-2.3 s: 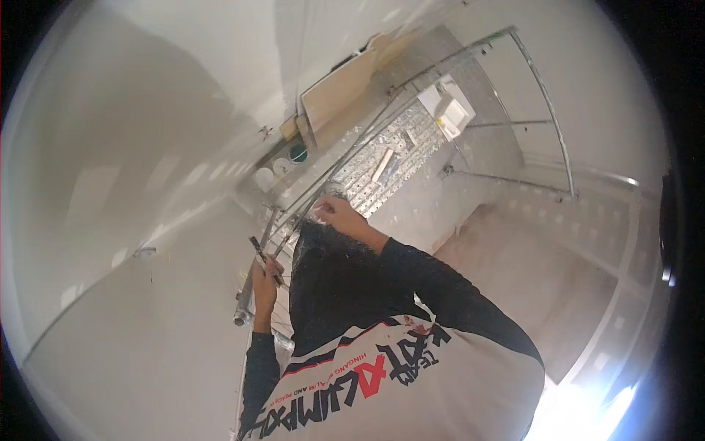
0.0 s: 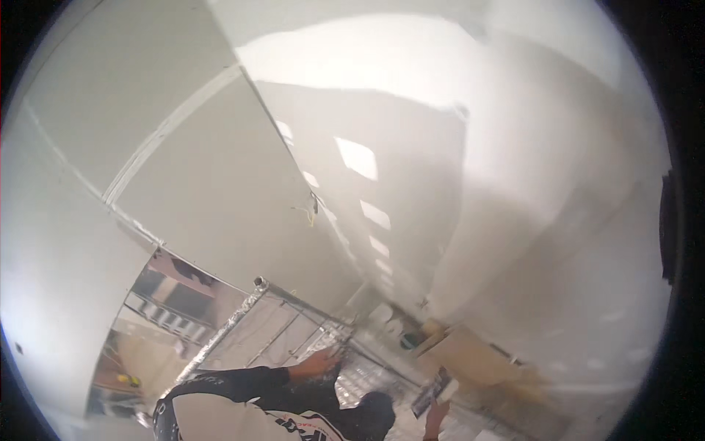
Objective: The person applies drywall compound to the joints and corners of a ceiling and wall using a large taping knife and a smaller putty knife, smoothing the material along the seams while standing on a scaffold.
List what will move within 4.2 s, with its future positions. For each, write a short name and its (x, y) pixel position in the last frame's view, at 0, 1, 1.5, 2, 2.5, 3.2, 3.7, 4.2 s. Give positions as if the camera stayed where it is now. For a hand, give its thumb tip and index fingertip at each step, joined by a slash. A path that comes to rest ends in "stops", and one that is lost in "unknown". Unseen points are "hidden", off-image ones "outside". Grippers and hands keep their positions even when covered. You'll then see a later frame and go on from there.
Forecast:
wide taping knife with cream handle: (434, 392) (273, 85) (205, 129) (149, 160) (175, 155) (160, 158) (158, 191) (122, 201)
plaster-stained utility knife: (343, 345) (267, 315) (259, 307) (250, 317) (234, 329) (196, 270) (195, 274) (187, 286)
left hand: (355, 364)/(352, 358) (266, 319)/(268, 317) (259, 313)/(261, 311) (253, 321)/(253, 318) (238, 331)/(241, 332) (198, 274)/(208, 271) (197, 278)/(207, 275) (189, 287)/(198, 283)
right hand: (440, 405)/(454, 402) (276, 84)/(283, 77) (216, 129)/(220, 114) (176, 170)/(177, 152) (208, 161)/(188, 158) (192, 161)/(172, 157) (190, 190)/(173, 186) (150, 200)/(130, 197)

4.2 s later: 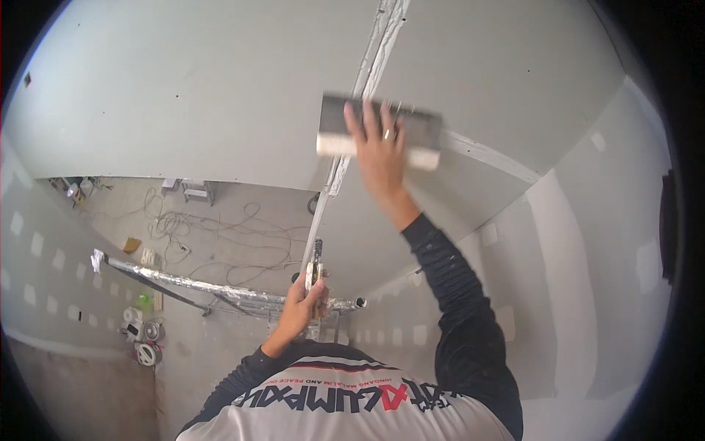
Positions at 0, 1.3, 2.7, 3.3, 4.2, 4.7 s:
wide taping knife with cream handle: (380, 132) outside hidden hidden hidden hidden
plaster-stained utility knife: (315, 266) (327, 250) (382, 269) (375, 270) (376, 264) (375, 261)
left hand: (324, 278)/(329, 274) (329, 262)/(335, 252) (377, 281)/(380, 283) (371, 281)/(373, 284) (373, 274)/(380, 274) (370, 273)/(373, 275)

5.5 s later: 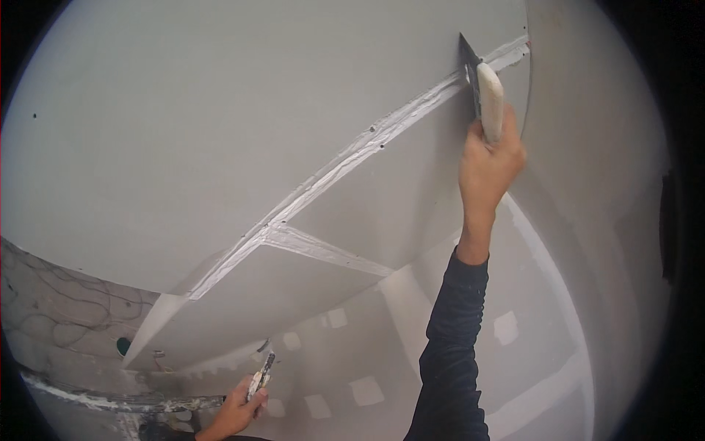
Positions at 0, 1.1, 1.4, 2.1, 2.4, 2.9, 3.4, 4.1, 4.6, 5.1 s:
wide taping knife with cream handle: (481, 94) (285, 282) (263, 375) (237, 385) (248, 379) (196, 370) (506, 96) (230, 280) (190, 398) (182, 421)
plaster-stained utility knife: (261, 375) (187, 367) (199, 383) (232, 405) (244, 412) (236, 384) (247, 390) (299, 341) (485, 110) (500, 64)
left hand: (264, 389)/(263, 388) (204, 382)/(195, 363) (210, 394)/(205, 395) (241, 413)/(237, 404) (230, 397)/(239, 395) (167, 372)/(158, 341) (510, 66)/(526, 84) (226, 295)/(260, 266) (190, 407)/(196, 384) (184, 429)/(184, 410)
right hand: (479, 121)/(488, 103) (291, 310)/(289, 295) (259, 374)/(262, 372) (269, 390)/(250, 385) (239, 409)/(232, 396) (234, 395)/(228, 389) (242, 401)/(239, 397) (303, 350)/(301, 343) (477, 125)/(490, 107) (498, 70)/(507, 60)

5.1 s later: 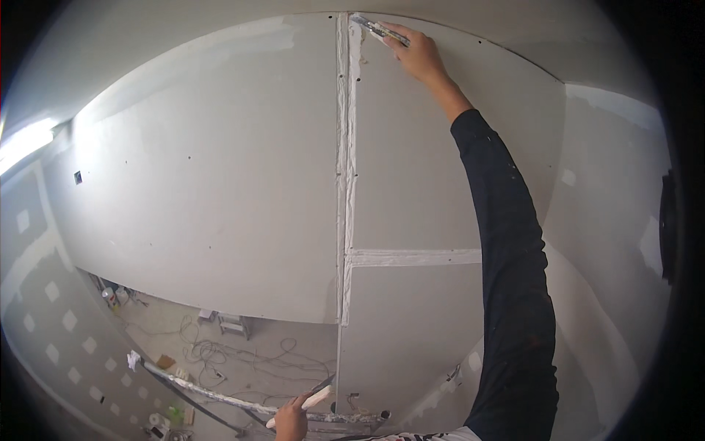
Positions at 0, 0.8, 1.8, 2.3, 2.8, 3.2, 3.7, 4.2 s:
wide taping knife with cream handle: (306, 401) (305, 399) (306, 398) (287, 232) (345, 323) (366, 264) (406, 322) (433, 314)
plaster-stained utility knife: (381, 31) (381, 92) (374, 217) (382, 346) (415, 419) (444, 426) outside outside
left hand: (305, 408)/(310, 394) (303, 409)/(310, 391) (302, 407)/(312, 388) (282, 248)/(282, 223) (339, 331)/(356, 312) (356, 273)/(379, 254) (400, 323)/(423, 306) (438, 314)/(454, 294)
right hand: (384, 36)/(381, 21) (386, 98)/(381, 80) (385, 230)/(378, 210) (388, 350)/(386, 337) (413, 423)/(415, 419) (439, 429)/(442, 425) outside outside

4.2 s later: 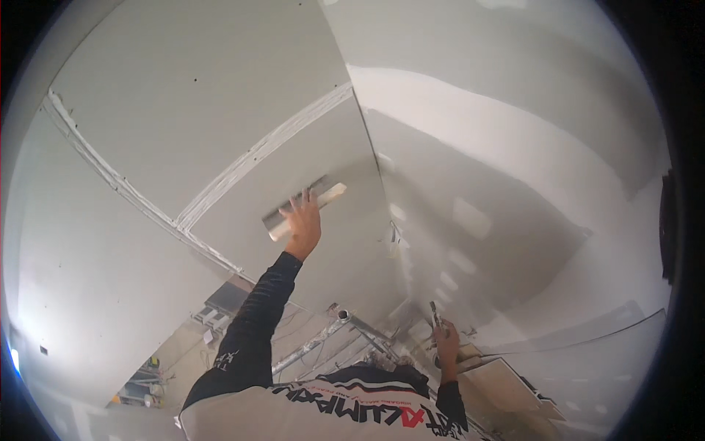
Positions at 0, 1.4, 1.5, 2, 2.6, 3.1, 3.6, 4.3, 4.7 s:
wide taping knife with cream handle: (303, 207) (344, 270) (308, 290) (275, 327) (280, 316) (286, 319) (287, 317) (303, 308) (301, 311)
plaster-stained utility knife: (437, 318) (439, 282) (411, 240) (368, 135) (359, 104) (358, 98) (358, 97) (373, 120) (364, 102)
left hand: (309, 203)/(309, 177) (346, 269)/(355, 255) (309, 292)/(314, 278) (272, 335)/(267, 325) (278, 323)/(276, 314) (281, 327)/(280, 316) (281, 324)/(281, 314) (290, 315)/(293, 304) (295, 318)/(295, 307)
right hand: (438, 327)/(442, 319) (433, 295)/(440, 287) (410, 249)/(414, 241) (359, 145)/(372, 129) (360, 115)/(370, 100) (351, 121)/(361, 97) (351, 120)/(361, 96) (366, 137)/(374, 114) (359, 121)/(369, 98)

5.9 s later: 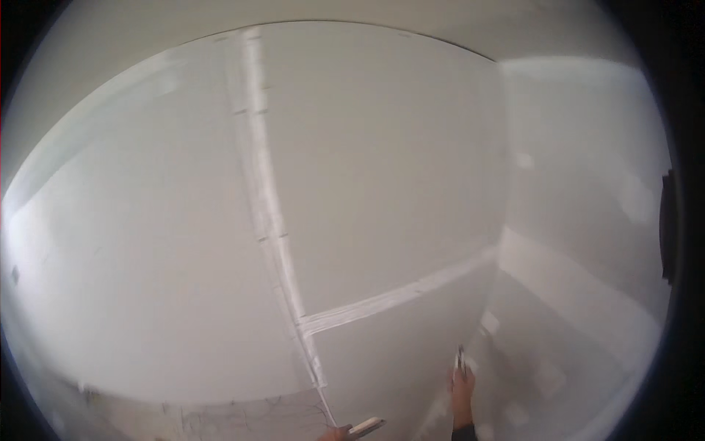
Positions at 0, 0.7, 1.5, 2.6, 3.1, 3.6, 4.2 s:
wide taping knife with cream handle: (363, 428) (438, 420) (443, 436) outside outside outside outside
plaster-stained utility knife: (462, 362) (438, 435) (473, 437) outside outside outside outside
left hand: (348, 437)/(352, 426) (416, 438)/(414, 419) (301, 73)/(283, 33) (432, 67)/(413, 36) (423, 71)/(425, 43) (516, 180)/(506, 187) outside
right hand: (457, 366)/(459, 360) (430, 438)/(423, 437) (461, 440)/(464, 430) outside outside outside outside

